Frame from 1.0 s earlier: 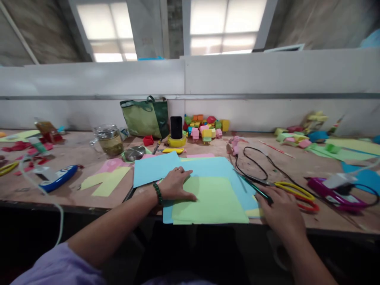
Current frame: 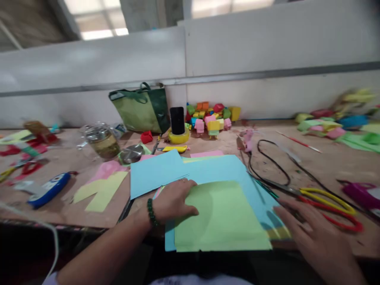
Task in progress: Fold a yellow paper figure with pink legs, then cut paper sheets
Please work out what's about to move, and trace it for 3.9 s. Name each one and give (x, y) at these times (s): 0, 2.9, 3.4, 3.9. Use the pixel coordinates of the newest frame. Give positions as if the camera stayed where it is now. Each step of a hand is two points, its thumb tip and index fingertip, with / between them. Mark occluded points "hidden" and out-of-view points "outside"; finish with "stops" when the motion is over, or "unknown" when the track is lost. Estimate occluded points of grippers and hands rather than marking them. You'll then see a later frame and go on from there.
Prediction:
small light blue paper sheet: (157, 172) (167, 153) (188, 188) (170, 191)
left hand: (197, 212)/(197, 188) (144, 176)/(151, 172) (175, 199)/(167, 181) (170, 199)/(161, 175)

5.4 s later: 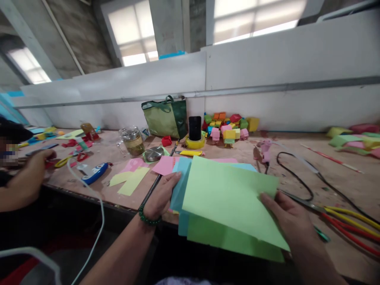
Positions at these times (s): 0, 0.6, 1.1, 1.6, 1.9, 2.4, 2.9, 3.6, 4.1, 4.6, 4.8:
rectangular light green paper sheet: (232, 199) (215, 202) (240, 179) (219, 168) (214, 168) (228, 163) (256, 176) stops
notched light green paper sheet: (232, 237) (232, 237) (232, 237) (232, 237) (232, 237) (232, 237) (232, 237) (225, 215) (235, 218) (221, 197) (218, 191)
small light blue paper sheet: (180, 184) (199, 174) (220, 163) (222, 155) hidden hidden hidden hidden hidden hidden hidden
small light blue paper sheet: (196, 189) (196, 189) (196, 189) (196, 189) (196, 189) (196, 189) (201, 185) (197, 176) (200, 183) (199, 190) (185, 184)
left hand: (183, 173)/(187, 182) (197, 192)/(199, 190) (195, 175)/(198, 173) (202, 168)/(203, 162) (201, 167)/(202, 160) (201, 160)/(201, 154) (197, 206)/(198, 176) (196, 191)/(200, 191) (195, 195)/(201, 195) (198, 205)/(207, 200) (197, 216)/(193, 205)
right hand: (258, 195)/(256, 190) (239, 197)/(244, 195) (251, 182)/(258, 143) (234, 173)/(239, 144) (233, 167)/(232, 158) unknown

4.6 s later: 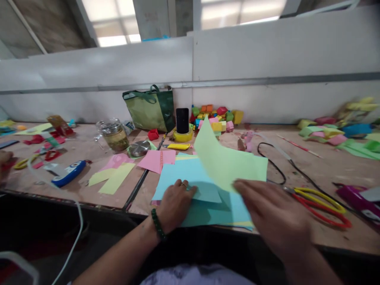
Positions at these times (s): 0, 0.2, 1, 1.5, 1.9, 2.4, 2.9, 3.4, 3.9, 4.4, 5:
notched light green paper sheet: (208, 189) (204, 182) (204, 184) (194, 192) (200, 188) stops
small light blue paper sheet: (187, 182) (172, 177) (164, 175) stops
left hand: (187, 196)/(195, 191) (185, 207)/(182, 197) (207, 209)/(209, 201) (196, 210)/(204, 211) (191, 188)/(185, 193) (189, 190)/(186, 191) (189, 190)/(185, 191) (189, 188)/(185, 191) (190, 166)/(193, 156) (200, 172)/(200, 169) (203, 173)/(202, 174)

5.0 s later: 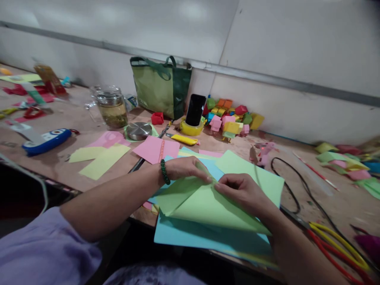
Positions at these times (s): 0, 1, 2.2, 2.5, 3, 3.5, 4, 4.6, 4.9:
notched light green paper sheet: (205, 203) (205, 204) (200, 173) (211, 164) (220, 167) (217, 174) (221, 166) stops
left hand: (212, 183)/(209, 183) (212, 181)/(210, 182) (208, 157)/(205, 155) (207, 147)/(203, 147) (207, 153)/(205, 155) (213, 151)/(209, 150) (210, 151)/(207, 151) (205, 148)/(199, 147) (206, 152)/(201, 151)
right hand: (213, 185)/(219, 194) (212, 189)/(221, 197) (229, 182)/(234, 185) (250, 162)/(249, 166) (268, 165)/(264, 168) (273, 164)/(272, 172) (272, 165)/(272, 174) (323, 163)/(313, 163) (295, 167)/(285, 166)

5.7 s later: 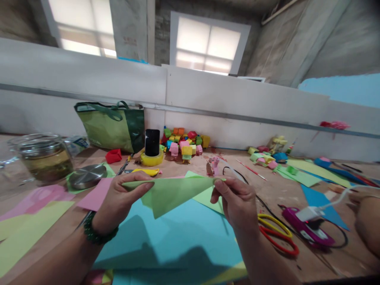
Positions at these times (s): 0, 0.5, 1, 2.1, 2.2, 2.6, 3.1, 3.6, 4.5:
notched light green paper sheet: (170, 194) (170, 196) (173, 199) (171, 203) (171, 204) (171, 204) (171, 204) (171, 204) (168, 201)
left hand: (151, 184)/(151, 183) (151, 184)/(149, 185) (158, 185)/(154, 185) (159, 184)/(155, 183) (159, 185)/(155, 184) (160, 186)/(158, 186) (161, 188)/(160, 190) (160, 186)/(160, 189) (155, 187)/(151, 187)
right hand: (215, 183)/(212, 180) (218, 181)/(220, 178) (218, 175)/(219, 175) (209, 179)/(209, 178) (198, 185)/(203, 190) (195, 188)/(202, 193) (194, 189)/(201, 193) (194, 190)/(200, 194) (208, 182)/(207, 188)

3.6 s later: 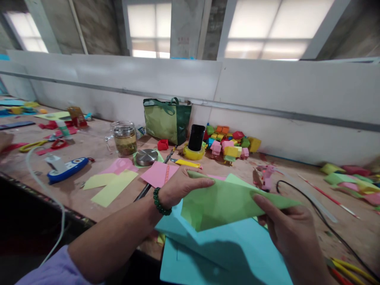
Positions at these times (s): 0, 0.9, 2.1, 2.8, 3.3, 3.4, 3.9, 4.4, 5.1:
notched light green paper sheet: (223, 203) (222, 199) (221, 204) (218, 203) (199, 202) (197, 201) (191, 205) (191, 206) (188, 217)
left hand: (215, 183)/(211, 185) (209, 182)/(204, 180) (215, 184)/(210, 183) (214, 183)/(207, 183) (205, 181)/(199, 181) (202, 183)/(197, 183) (197, 189)/(194, 187) (193, 192)/(192, 190) (209, 206)/(223, 214)
right hand: (251, 197)/(257, 205) (273, 194)/(270, 201) (306, 183)/(304, 187) (258, 191)/(259, 188) (238, 192)/(243, 196) (234, 199)/(239, 201) (230, 205)/(228, 197) (237, 212)/(226, 210) (241, 216)/(225, 211)

